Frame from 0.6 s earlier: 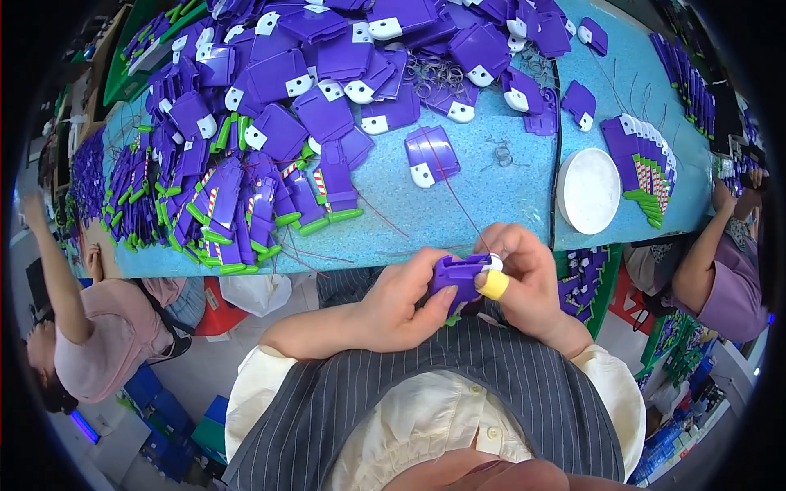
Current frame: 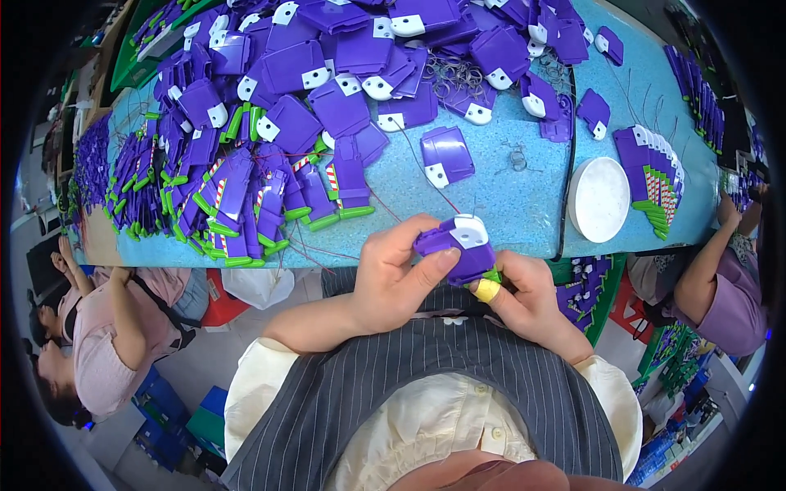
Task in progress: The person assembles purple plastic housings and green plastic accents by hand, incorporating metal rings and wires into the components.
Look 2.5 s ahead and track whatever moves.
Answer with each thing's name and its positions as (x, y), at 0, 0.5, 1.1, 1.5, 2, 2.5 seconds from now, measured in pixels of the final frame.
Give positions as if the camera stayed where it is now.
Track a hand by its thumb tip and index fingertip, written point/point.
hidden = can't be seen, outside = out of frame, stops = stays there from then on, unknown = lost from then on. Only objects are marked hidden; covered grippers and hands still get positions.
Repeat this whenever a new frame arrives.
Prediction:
purple wing assembly with white tip and green accent: (458, 250) (502, 251) (639, 152) (634, 167) stops
purple housing with white tip: (391, 74) (391, 74) (404, 74) (491, 236) (479, 242) (471, 151)
plain purple housing cover: hidden hidden hidden hidden (446, 227) (332, 199)
purple striped wing piece with green edge and wire: (350, 182) (350, 182) (350, 182) (350, 182) (350, 182) (390, 186)
left hand: (450, 256)/(455, 241) (482, 263)/(482, 222) (382, 98)/(386, 72) (461, 275)/(472, 220) (420, 243)/(428, 209) (316, 211)/(344, 198)
right hand: (474, 286)/(478, 275) (502, 270)/(508, 246) (647, 172)/(664, 166) (485, 269)/(505, 192) (452, 256)/(481, 207) (409, 235)/(390, 199)

